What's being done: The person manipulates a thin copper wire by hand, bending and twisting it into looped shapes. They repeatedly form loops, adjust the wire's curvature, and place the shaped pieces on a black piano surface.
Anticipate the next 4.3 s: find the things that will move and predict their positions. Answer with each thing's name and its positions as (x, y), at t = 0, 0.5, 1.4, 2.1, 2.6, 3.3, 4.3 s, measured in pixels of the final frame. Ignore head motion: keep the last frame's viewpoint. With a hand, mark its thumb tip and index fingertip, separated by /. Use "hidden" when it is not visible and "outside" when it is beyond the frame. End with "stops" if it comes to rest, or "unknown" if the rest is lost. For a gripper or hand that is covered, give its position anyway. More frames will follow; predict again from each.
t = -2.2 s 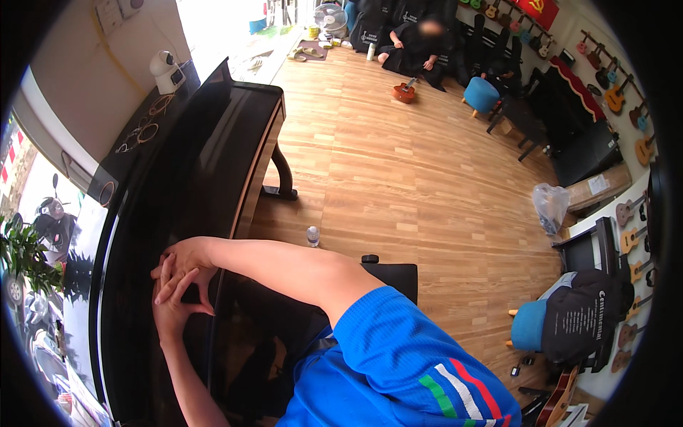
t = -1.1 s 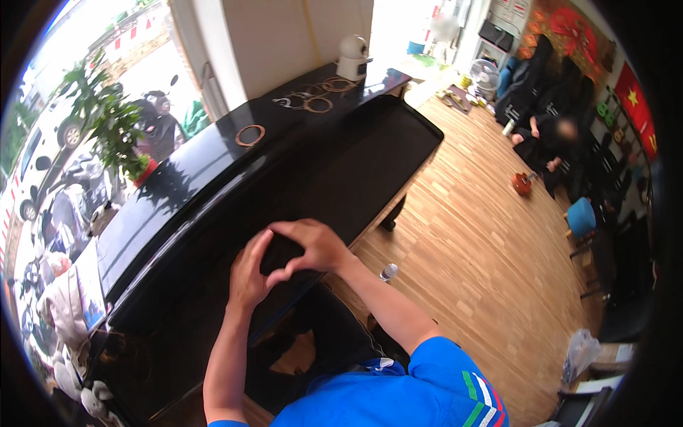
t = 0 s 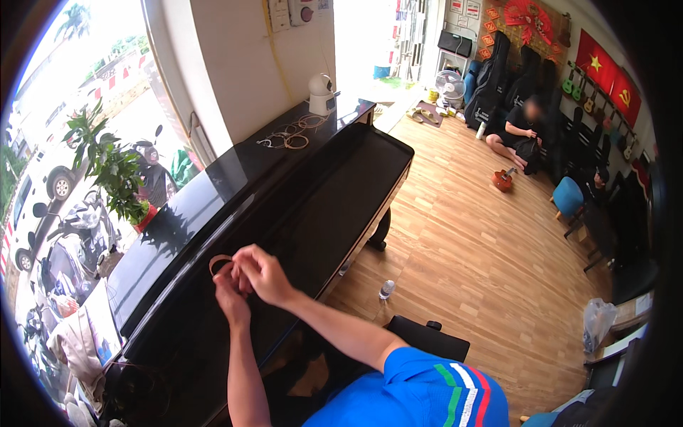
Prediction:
thick copper wire string: (222, 266) (229, 281) (228, 294) (226, 294) (225, 289) (227, 296) (224, 300)
left hand: (215, 275)/(236, 265) (219, 274)/(219, 272) (224, 293)/(224, 292) (214, 294)/(217, 290) (214, 291)/(216, 287) (217, 293)/(219, 288) (202, 294)/(205, 288)
right hand: (240, 260)/(237, 262) (240, 273)/(237, 273) (238, 286)/(237, 279) (236, 286)/(235, 281) (241, 278)/(239, 271) (238, 287)/(233, 285) (229, 294)/(225, 293)

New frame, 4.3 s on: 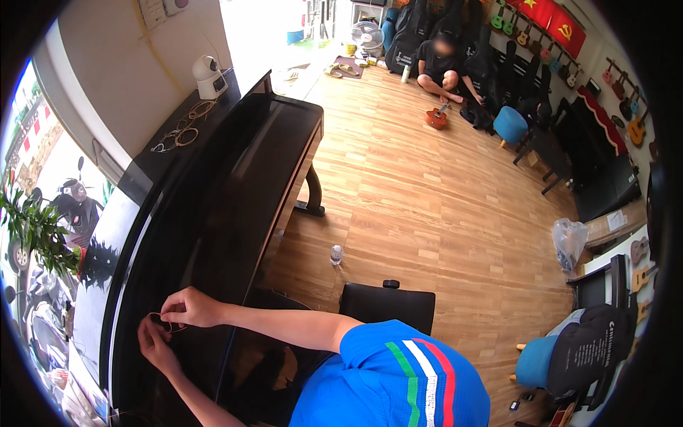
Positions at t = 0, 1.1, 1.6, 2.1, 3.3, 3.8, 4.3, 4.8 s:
thick copper wire string: (166, 322) (162, 316) (161, 317) (170, 322) (167, 323) (156, 321) (153, 315) (166, 318)
right hand: (166, 315)/(164, 315) (169, 311)/(165, 307) (169, 318)/(164, 310) (176, 314)/(158, 297) (170, 314)/(165, 310) (172, 323)/(166, 317) (169, 311)/(163, 308) (170, 316)/(164, 308)

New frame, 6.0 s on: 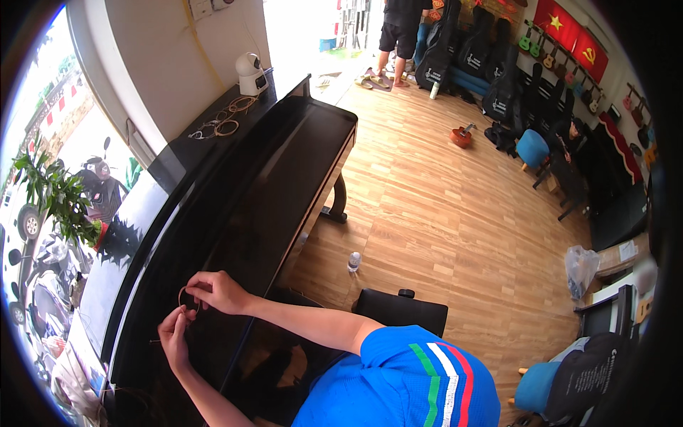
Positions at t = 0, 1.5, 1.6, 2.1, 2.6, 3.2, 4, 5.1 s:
left hand: (181, 314)/(184, 306) (199, 311)/(187, 294) (200, 311)/(189, 294) (200, 314)/(189, 296) (179, 320)/(175, 297) (174, 313)/(176, 304) (186, 311)/(181, 305) (184, 311)/(185, 309)
right hand: (190, 292)/(189, 291) (199, 309)/(195, 301) (200, 308)/(196, 302) (199, 309)/(195, 296) (188, 302)/(195, 295) (189, 296)/(187, 295) (195, 303)/(192, 305) (196, 273)/(196, 278)

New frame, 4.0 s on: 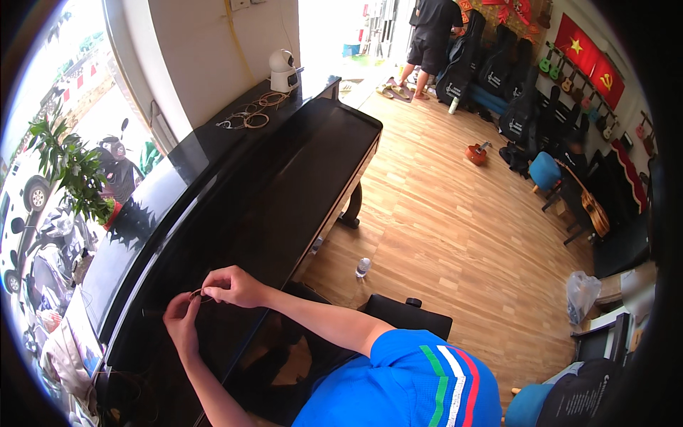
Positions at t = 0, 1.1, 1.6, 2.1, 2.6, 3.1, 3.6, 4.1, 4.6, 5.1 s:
left hand: (196, 299)/(191, 292) (194, 299)/(195, 297) (185, 294)/(186, 290) (194, 302)/(192, 294) (196, 299)/(194, 297) (191, 299)/(191, 302) (181, 294)/(187, 293) (184, 295)/(189, 294) (188, 299)/(191, 296) (179, 315)/(193, 294)
right hand: (208, 292)/(204, 294) (212, 262)/(211, 267) (203, 288)/(194, 292) (202, 301)/(209, 294) (202, 295)/(208, 296) (202, 296)/(205, 299) (203, 279)/(207, 275) (205, 291)/(205, 290) (208, 292)/(213, 292) (207, 292)/(211, 292)

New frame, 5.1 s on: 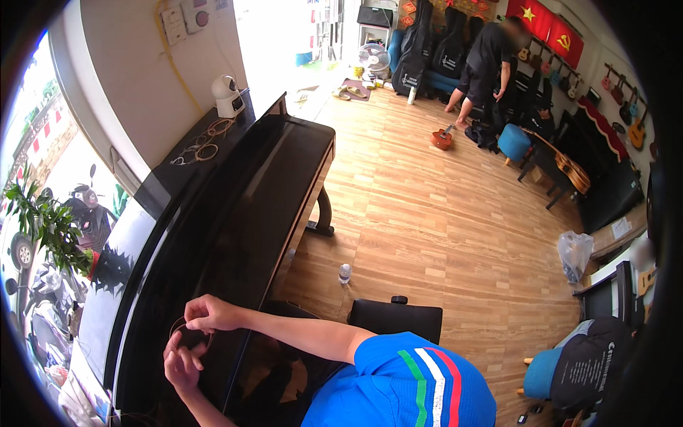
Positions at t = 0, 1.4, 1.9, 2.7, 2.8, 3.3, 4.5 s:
thick copper wire string: (191, 334) (196, 340) (184, 297) (281, 351) (282, 359) (291, 397) (220, 422)
left hand: (169, 351)/(178, 330) (156, 368)/(168, 333) (148, 359)/(160, 357) outside outside outside outside
right hand: (189, 326)/(193, 326) (201, 321)/(204, 329) (228, 283)/(233, 297) (342, 253)/(340, 257) (346, 256)/(345, 260) (337, 276)/(337, 275) (215, 307)/(218, 307)

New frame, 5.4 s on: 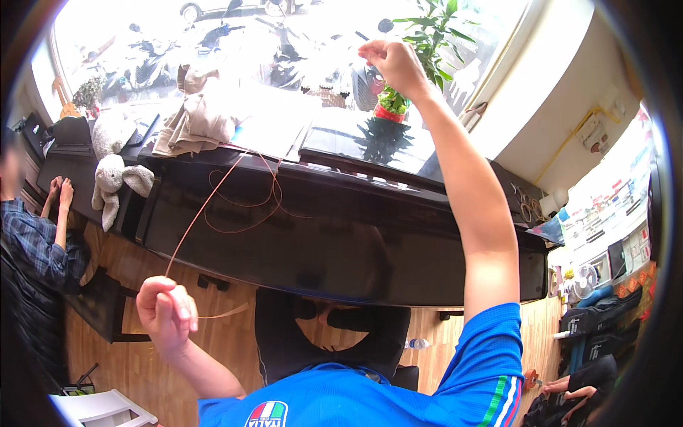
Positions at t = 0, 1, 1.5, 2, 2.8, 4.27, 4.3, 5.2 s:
thick copper wire string: (192, 224) (260, 202) (260, 198) (259, 230) (259, 230) (254, 236) (253, 235) (333, 234)
curled thin copper wires: (251, 194) (251, 194) (251, 194) (251, 194) (251, 194) (244, 196) (244, 196) (304, 219)
left hand: (157, 297)/(171, 283) (262, 200)/(260, 200) (263, 208)/(258, 207) (272, 209)/(240, 196) (380, 258)/(373, 258) (276, 174)/(263, 176) (275, 173)/(265, 176) (328, 245)/(332, 249)
right hand: (364, 54)/(361, 51) (391, 202)/(396, 192) (395, 244)/(396, 236) (394, 245)/(395, 239) (383, 256)/(384, 255) (383, 254)/(384, 254) (383, 254)/(384, 254) (370, 262)/(360, 244)

